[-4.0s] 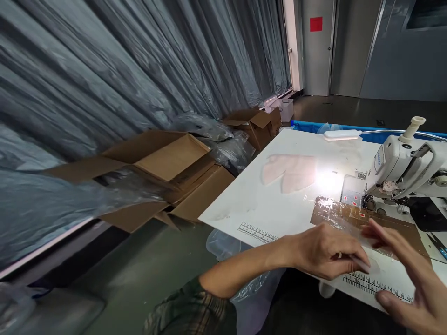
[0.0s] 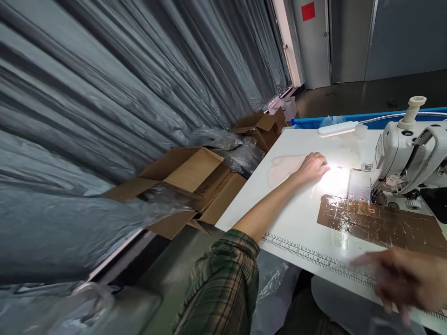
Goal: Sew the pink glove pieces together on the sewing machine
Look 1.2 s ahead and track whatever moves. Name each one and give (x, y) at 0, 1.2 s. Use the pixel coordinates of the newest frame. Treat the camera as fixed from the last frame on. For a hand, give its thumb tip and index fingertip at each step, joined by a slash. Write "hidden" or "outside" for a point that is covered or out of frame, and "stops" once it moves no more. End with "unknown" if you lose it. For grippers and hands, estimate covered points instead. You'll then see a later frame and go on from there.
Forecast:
left hand: (327, 166)/(325, 168) (366, 210)/(374, 206)

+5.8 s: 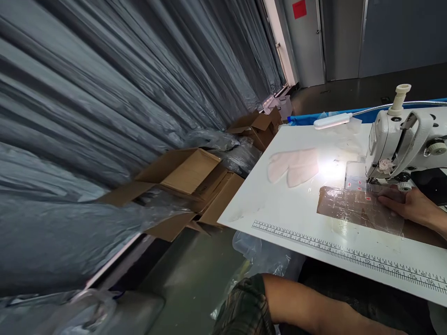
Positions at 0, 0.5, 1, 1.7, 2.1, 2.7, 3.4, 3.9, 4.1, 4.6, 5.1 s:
sheer pale pink glove piece: (374, 207) (374, 207) (375, 206) (375, 206) (356, 199) (354, 201) (354, 201) (354, 201) (354, 202) (356, 203) (358, 202)
right hand: (376, 197)/(385, 206) (376, 198)/(385, 206) (375, 196)/(391, 206) (377, 200)/(382, 199) (357, 201)/(352, 197) (366, 199)/(359, 192) (373, 201)/(360, 198) (375, 201)/(361, 197) (375, 209)/(361, 207) (374, 212)/(360, 212) (375, 205)/(361, 202)

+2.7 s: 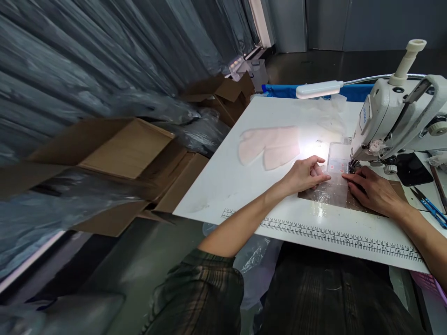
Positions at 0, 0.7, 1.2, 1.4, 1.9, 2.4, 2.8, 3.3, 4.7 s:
left hand: (328, 178)/(326, 165) (327, 178)/(327, 167) (329, 179)/(327, 167) (328, 179)/(327, 168) (333, 173)/(331, 169) (344, 178)/(346, 171) (343, 177)/(347, 169) (343, 179)/(348, 169) (343, 181)/(348, 171)
right hand: (349, 182)/(341, 176) (355, 185)/(342, 182) (357, 185)/(343, 181) (357, 193)/(342, 190) (355, 196)/(341, 195) (357, 189)/(343, 185) (356, 189)/(344, 184) (357, 188)/(344, 185) (358, 189)/(345, 188)

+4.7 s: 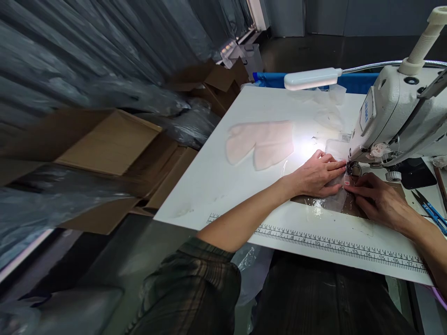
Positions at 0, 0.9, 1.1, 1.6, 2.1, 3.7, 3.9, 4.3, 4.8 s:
sheer pale pink glove piece: (337, 185) (338, 180) (338, 180) (337, 176) (337, 172) (336, 154) (335, 154) (334, 151) (333, 149)
left hand: (340, 184)/(347, 172) (343, 186)/(344, 173) (342, 186)/(344, 174) (344, 186)/(337, 189) (344, 189)/(336, 189) (341, 189)/(342, 175) (342, 189)/(342, 173) (343, 187)/(341, 170) (343, 182)/(344, 167)
right hand: (356, 194)/(342, 191) (359, 191)/(344, 189) (359, 192)/(344, 189) (357, 191)/(342, 183) (356, 190)/(343, 181) (366, 183)/(355, 181) (366, 181)/(358, 181) (369, 171)/(368, 186) unknown

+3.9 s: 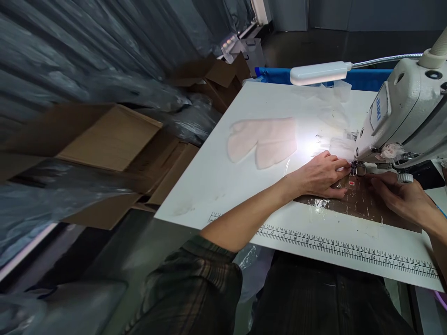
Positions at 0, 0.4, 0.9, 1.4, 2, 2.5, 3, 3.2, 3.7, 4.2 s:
sheer pale pink glove piece: (340, 153) (339, 150) (337, 148) (340, 147) (339, 144) (333, 128) (323, 126) (310, 128) hidden hidden
left hand: (347, 189)/(347, 172) (348, 187)/(346, 170) (347, 182)/(348, 167) (346, 179)/(351, 166) (347, 177)/(351, 162) (349, 120)/(342, 129) (341, 124)/(343, 117) (324, 125)/(328, 114) (320, 124)/(321, 127) (316, 130)/(317, 117)
right hand: (372, 181)/(363, 181) (375, 171)/(374, 186) unknown

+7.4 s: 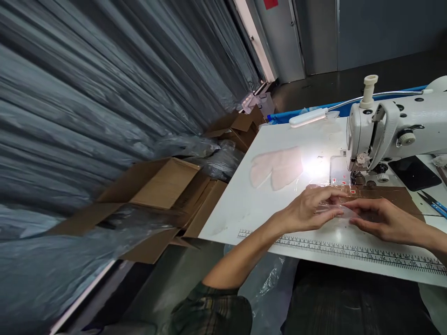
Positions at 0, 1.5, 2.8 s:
sheer pale pink glove piece: (342, 210) (355, 198) (336, 200)
left hand: (344, 212)/(348, 200) (338, 196)/(336, 189) (329, 193)/(330, 182)
right hand: (348, 219)/(337, 212) (367, 187)/(385, 197) (356, 207)/(346, 198)

